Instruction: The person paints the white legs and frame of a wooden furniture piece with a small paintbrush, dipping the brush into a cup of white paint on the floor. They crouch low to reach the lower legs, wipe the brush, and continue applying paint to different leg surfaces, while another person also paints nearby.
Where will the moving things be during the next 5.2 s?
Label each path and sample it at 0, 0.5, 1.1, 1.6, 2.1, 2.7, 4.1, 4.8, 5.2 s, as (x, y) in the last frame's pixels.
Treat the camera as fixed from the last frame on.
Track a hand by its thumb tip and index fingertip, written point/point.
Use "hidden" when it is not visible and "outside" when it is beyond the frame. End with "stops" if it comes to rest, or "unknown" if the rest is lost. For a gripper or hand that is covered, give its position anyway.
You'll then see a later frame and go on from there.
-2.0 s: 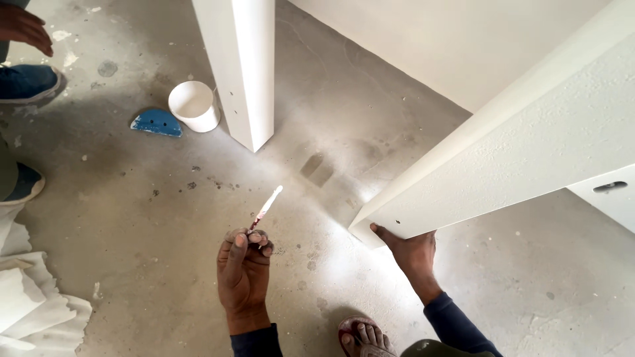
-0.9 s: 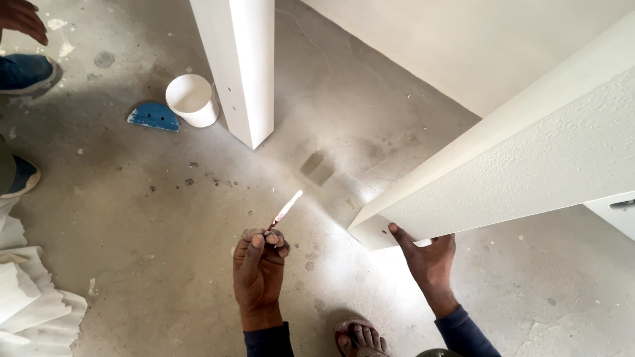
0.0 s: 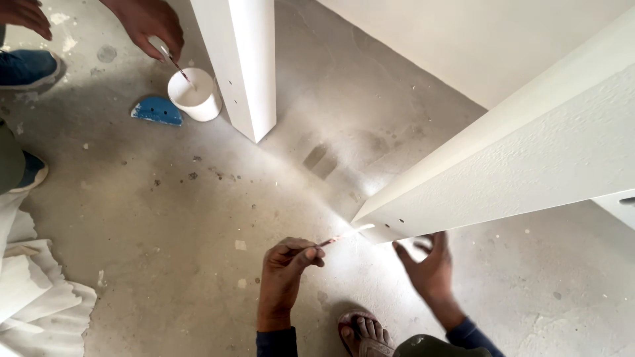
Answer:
small paintbrush with dark red handle and white-coated tip: (339, 237) (358, 243) (358, 243) (356, 244) (356, 245) (357, 243) (365, 250) stops
left hand: (309, 250)/(310, 247) (335, 253)/(337, 252) (338, 252)/(340, 251) (341, 254)/(343, 252) (341, 254)/(344, 252) (340, 251)/(345, 248) (356, 269)/(355, 268) (356, 269)/(354, 267) (350, 271)/(349, 271)
right hand: (392, 250)/(422, 226) (338, 350)/(342, 339) (334, 351)/(339, 344) (333, 352)/(339, 346) (333, 351)/(338, 346) stops

